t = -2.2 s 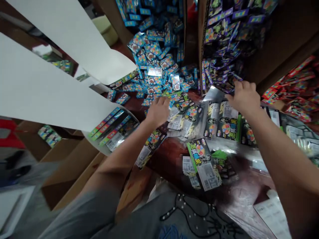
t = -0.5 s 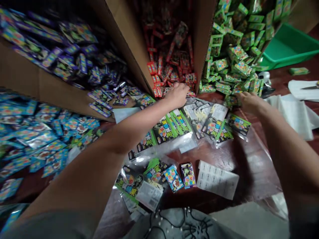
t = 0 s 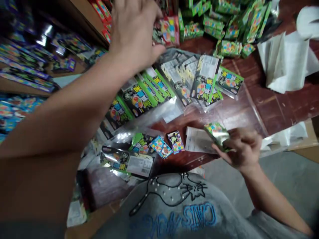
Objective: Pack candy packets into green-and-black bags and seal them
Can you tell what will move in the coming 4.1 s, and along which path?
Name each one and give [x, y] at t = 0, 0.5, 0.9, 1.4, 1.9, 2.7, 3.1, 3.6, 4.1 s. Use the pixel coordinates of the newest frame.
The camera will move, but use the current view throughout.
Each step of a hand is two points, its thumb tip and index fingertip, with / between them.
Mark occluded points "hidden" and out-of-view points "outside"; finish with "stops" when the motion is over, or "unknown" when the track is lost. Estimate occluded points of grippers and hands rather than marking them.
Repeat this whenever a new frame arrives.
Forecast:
blue candy packet: [161, 147] [161, 147] [161, 147] [161, 147] [161, 147] [156, 165] [151, 164] [156, 172] hidden
red candy packet: [167, 31] [202, 154] [194, 164] [206, 165] [196, 145] stops
green candy packet: [218, 135] [225, 150] [215, 154] [228, 152] [210, 147] stops
green-and-black bag: [127, 161] [127, 161] [127, 161] [127, 161] [127, 161] [129, 182] [130, 180] [135, 182] [142, 177]
left hand: [174, 54]/[166, 27] [202, 165]/[201, 147] [192, 147]/[198, 138] [198, 165]/[205, 162] unknown
right hand: [213, 141]/[224, 140] [213, 155]/[222, 158] [210, 168]/[217, 140] [219, 162]/[230, 140] [207, 158]/[203, 133] [161, 173]/[152, 150] [148, 163]/[155, 147] [154, 174]/[151, 153] [174, 166]/[167, 140]

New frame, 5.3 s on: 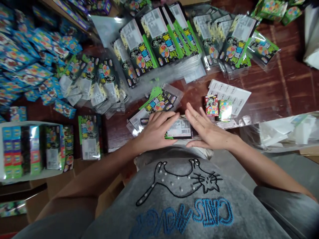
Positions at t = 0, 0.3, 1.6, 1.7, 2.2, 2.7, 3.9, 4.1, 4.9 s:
green candy packet: [225, 110] hidden hidden hidden [225, 109] hidden [197, 107] [202, 109] [199, 107]
green-and-black bag: [172, 128] [169, 123] [179, 116] [180, 115] [177, 114] [192, 119] [186, 128] [189, 128] [186, 128]
left hand: [175, 137]/[180, 114] [171, 134]/[174, 108] [181, 126]/[183, 99] [182, 126]/[183, 99] [183, 129]/[177, 98] [191, 111]/[187, 95] [192, 129]/[180, 106] [194, 131]/[184, 107] [191, 131]/[181, 107]
right hand: [188, 143]/[189, 108] [207, 117]/[201, 95] [212, 105]/[216, 86] [212, 105]/[214, 87] [211, 123]/[221, 89] unknown

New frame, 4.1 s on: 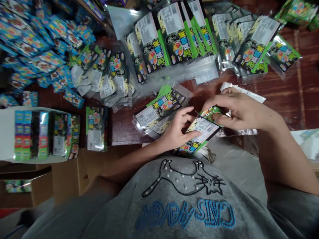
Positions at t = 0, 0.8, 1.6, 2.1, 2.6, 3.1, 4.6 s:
green-and-black bag: [198, 133] [195, 133] [187, 131] [189, 133] [193, 132] [203, 132] [199, 134]
left hand: [200, 135]/[192, 110] [198, 134]/[190, 109] [189, 127]/[184, 109] [189, 114]/[187, 112] [200, 115]/[196, 113] [211, 118]/[208, 116] [208, 121]/[207, 117]
right hand: [213, 118]/[201, 111] [209, 119]/[197, 104] [205, 125]/[213, 112] [204, 123]/[203, 115] [209, 118]/[208, 118] [225, 125]/[222, 126] [214, 120]/[223, 95]

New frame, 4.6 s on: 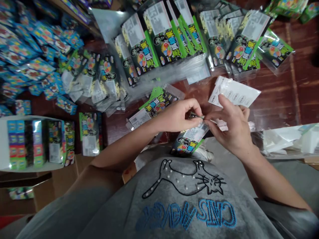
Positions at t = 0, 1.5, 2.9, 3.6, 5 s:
green-and-black bag: [191, 136] [180, 133] [181, 138] [177, 134] [168, 129]
left hand: [200, 122]/[199, 118] [169, 126]/[167, 114] [173, 128]/[171, 122] [161, 133]/[162, 119] [144, 145]/[151, 125]
right hand: [206, 121]/[212, 95] [186, 121]/[195, 93] [190, 132]/[196, 101] [170, 122]/[168, 117] [153, 141]/[156, 135]

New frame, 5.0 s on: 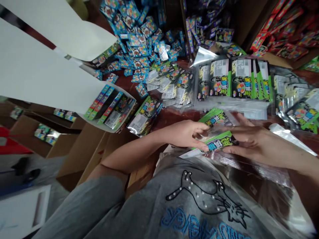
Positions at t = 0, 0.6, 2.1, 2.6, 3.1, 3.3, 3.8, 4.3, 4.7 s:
green-and-black bag: [212, 144] [208, 124] [147, 114] stops
blue candy packet: hidden hidden [212, 128] [227, 129] stops
purple candy packet: hidden hidden [235, 117] [241, 139] stops
red candy packet: hidden hidden hidden hidden hidden [290, 100] [262, 152] [268, 145] [268, 145]
green candy packet: hidden hidden hidden outside outside [303, 153] [270, 163] [277, 163] [279, 163]
green-and-black bag: [214, 119] [214, 119] [214, 119] [214, 119] [214, 119] [214, 119] [214, 119] [214, 119] [205, 134]
left hand: [208, 148]/[214, 135] [204, 126]/[198, 117] [221, 106]/[214, 109] [284, 80]/[269, 75] [290, 47]/[288, 50] [289, 96]/[291, 94] [268, 151]/[277, 158] [226, 135]/[250, 129] [191, 137]/[209, 129]
right hand: [224, 150]/[220, 145] [215, 114]/[215, 121] [236, 117]/[236, 101] outside outside [299, 154]/outside [271, 175]/[276, 151] [267, 174]/[297, 148] [224, 141]/[236, 114]

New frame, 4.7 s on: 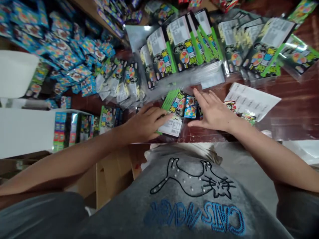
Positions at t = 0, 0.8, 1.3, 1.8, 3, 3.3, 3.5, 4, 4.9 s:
blue candy packet: [190, 108] [186, 129] [191, 133] [192, 127] hidden hidden hidden hidden hidden
purple candy packet: [203, 115] [203, 115] [203, 115] [203, 115] [203, 121] [203, 123] [213, 116] hidden hidden
red candy packet: [230, 106] [230, 106] [230, 106] [230, 106] [230, 106] [230, 106] [230, 106] [230, 106] [210, 127]
green-and-black bag: [164, 124] [166, 128] [171, 130] [172, 126] [177, 124] [176, 121] [178, 122] [182, 124] [181, 124]
left hand: [158, 131]/[172, 117] [162, 137]/[166, 117] [165, 140]/[173, 119] [169, 137]/[174, 117] [172, 135]/[178, 113] [171, 132]/[178, 110] [172, 134]/[179, 111] [177, 135]/[187, 114] [176, 136]/[189, 114]
right hand: [187, 123]/[190, 90] [184, 141]/[180, 122] [196, 151]/[190, 129] [195, 144]/[193, 112] [202, 136]/[204, 114] [201, 140]/[205, 119] [204, 133]/[216, 111] [208, 145]/[217, 112] [215, 138]/[205, 124]

